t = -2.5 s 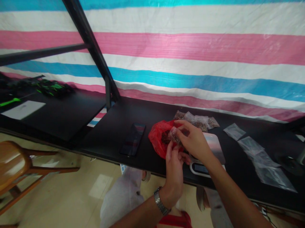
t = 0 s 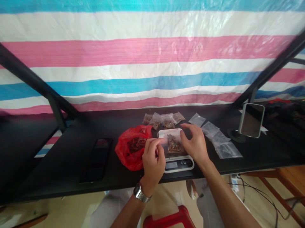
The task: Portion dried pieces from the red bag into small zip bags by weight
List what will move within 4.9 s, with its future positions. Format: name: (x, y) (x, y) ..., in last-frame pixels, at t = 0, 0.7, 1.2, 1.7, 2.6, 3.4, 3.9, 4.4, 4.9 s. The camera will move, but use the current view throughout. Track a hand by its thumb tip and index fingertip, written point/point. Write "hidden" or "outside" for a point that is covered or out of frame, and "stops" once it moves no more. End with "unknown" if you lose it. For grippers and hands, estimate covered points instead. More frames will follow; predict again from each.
small clear zip bag of dried pieces: (173, 143) (173, 144) (173, 144) (172, 140) (165, 143) (167, 146) (180, 121) stops
small clear zip bag: (210, 130) (210, 130) (210, 130) (210, 130) (210, 130) (210, 130) (210, 130) (207, 128) (204, 125)
left hand: (158, 143)/(164, 140) (210, 208)/(208, 216) (215, 226)/outside (166, 155)/(166, 147) (161, 136)/(162, 138) (164, 140)/(165, 147) (155, 151)/(164, 148) (157, 168)/(167, 169) (162, 166)/(165, 158)
right hand: (183, 131)/(180, 126) (195, 126)/(191, 126) (185, 131)/(182, 129) (174, 130)/(174, 124) (166, 136)/(169, 125) (166, 140)/(169, 132) (189, 115)/(189, 116) (195, 126)/(195, 122) (200, 125)/(201, 125)

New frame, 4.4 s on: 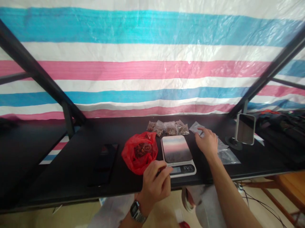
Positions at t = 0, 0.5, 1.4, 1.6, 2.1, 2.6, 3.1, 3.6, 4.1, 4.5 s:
small clear zip bag: (209, 134) (206, 133) (157, 173) (153, 173) (131, 199) (123, 201) (125, 185) (121, 180) (133, 170) (135, 173)
small clear plastic scoop cup: (147, 148) (147, 148) (147, 148) (147, 148) (147, 148) (143, 149) (141, 150) (144, 152) (143, 150) (143, 145)
left hand: (165, 170)/(174, 172) (169, 169)/(172, 161) (167, 173)/(166, 163) (165, 172)/(162, 162) (148, 195)/(152, 179) (142, 198)/(142, 181) (145, 179)/(139, 168) (140, 173)/(138, 163) (147, 171)/(142, 161) (146, 173)/(140, 163)
right hand: (197, 133)/(197, 130) (202, 132)/(203, 132) (168, 161)/(166, 162) (168, 153)/(165, 155) (149, 146)/(146, 147) (147, 150)/(146, 148) (143, 152)/(142, 151) (143, 157)/(142, 156) (143, 151)/(145, 149) (146, 145)/(144, 145)

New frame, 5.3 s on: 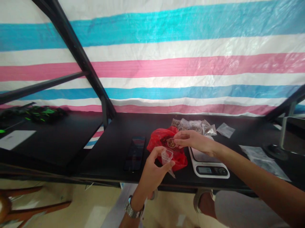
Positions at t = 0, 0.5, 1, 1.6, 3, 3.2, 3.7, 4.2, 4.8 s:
small clear zip bag: (167, 160) (171, 156) (170, 158) (165, 160) (159, 152) (164, 154) (162, 152) (163, 151) (163, 148)
small clear plastic scoop cup: (172, 142) (170, 144) (173, 140) (166, 140) (165, 139) (168, 138) (163, 141) (170, 136) (169, 135)
left hand: (173, 160)/(166, 151) (178, 158)/(173, 147) (175, 160)/(170, 148) (170, 161)/(167, 152) (164, 148)/(160, 144) (169, 153)/(164, 146) (169, 150)/(164, 143) (168, 150)/(164, 143) (168, 146)/(164, 141)
right hand: (172, 142)/(174, 142) (175, 149)/(172, 149) (177, 143)/(175, 143) (170, 141)/(169, 141) (163, 141)/(164, 141) (167, 137)/(168, 137) (167, 144)/(166, 143) (172, 138)/(170, 138) (173, 137)/(172, 137)

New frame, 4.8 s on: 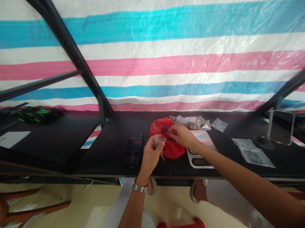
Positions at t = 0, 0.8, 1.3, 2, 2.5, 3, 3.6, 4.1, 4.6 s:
small clear zip bag: (160, 144) (162, 149) (176, 152) (160, 147) (162, 140) (164, 150) (156, 150) (155, 140) (152, 140)
left hand: (165, 141)/(161, 137) (167, 146)/(163, 139) (180, 153)/(177, 143) (165, 144)/(157, 137) (169, 139)/(161, 134) (170, 149)/(161, 142) (161, 145)/(155, 140) (155, 128)/(152, 129) (150, 129)/(149, 132)
right hand: (169, 133)/(168, 134) (171, 169)/(173, 168) (179, 146)/(177, 148) (167, 133)/(168, 131) (166, 135)/(166, 134) (168, 136)/(166, 136) (169, 130)/(167, 129) (166, 134)/(162, 131) (166, 138)/(163, 136)

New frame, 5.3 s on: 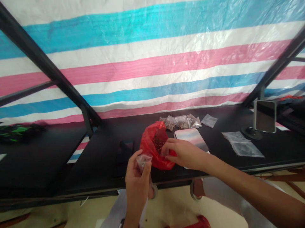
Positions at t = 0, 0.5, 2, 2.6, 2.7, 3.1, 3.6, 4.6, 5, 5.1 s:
small clear zip bag: (143, 162) (154, 183) (160, 168) (158, 169) (156, 168) (155, 167) (153, 167) (151, 160) (158, 161) (169, 154)
small clear plastic scoop cup: (163, 152) (161, 143) (160, 159) (163, 142) (161, 141) (159, 148) (159, 148) (159, 142) (163, 139) (164, 138)
left hand: (148, 159)/(140, 152) (159, 180)/(152, 170) (168, 166)/(156, 154) (164, 166)/(153, 155) (162, 165)/(152, 155) (160, 163)/(151, 154) (157, 160)/(149, 153) (156, 158)/(149, 149) (153, 162)/(150, 142) (164, 155)/(160, 135)
right hand: (167, 156)/(164, 155) (164, 145)/(162, 146) (164, 162)/(160, 160) (166, 142)/(164, 142) (164, 140)/(162, 141) (160, 150)/(160, 150) (160, 144)/(161, 147) (161, 144)/(161, 145) (165, 153)/(159, 143) (172, 146)/(166, 134)

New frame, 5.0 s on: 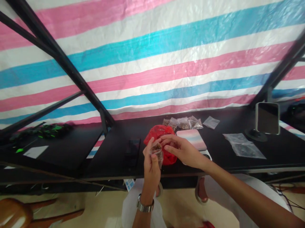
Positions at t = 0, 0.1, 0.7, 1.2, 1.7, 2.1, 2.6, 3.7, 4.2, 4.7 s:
small clear zip bag: (158, 154) (167, 149) (185, 133) (185, 130) (177, 139) (180, 136) (189, 135) (188, 137) stops
small clear plastic scoop cup: (163, 137) (164, 136) (170, 128) (170, 128) (170, 128) (170, 128) hidden hidden hidden hidden
left hand: (153, 153)/(152, 139) (162, 148)/(160, 133) (178, 130)/(183, 126) (176, 146)/(176, 138) (167, 141)/(170, 137) (170, 138)/(171, 135) (180, 127)/(179, 129) (167, 136)/(169, 134) (171, 136)/(175, 135) (170, 136)/(174, 135)
right hand: (163, 147)/(159, 140) (168, 142)/(165, 132) (184, 130)/(184, 127) (186, 128)/(187, 130) (180, 132)/(178, 133) (182, 131)/(182, 130) (189, 124)/(191, 126) (193, 128)/(191, 126) (202, 123)/(199, 122) (194, 126)/(192, 127)

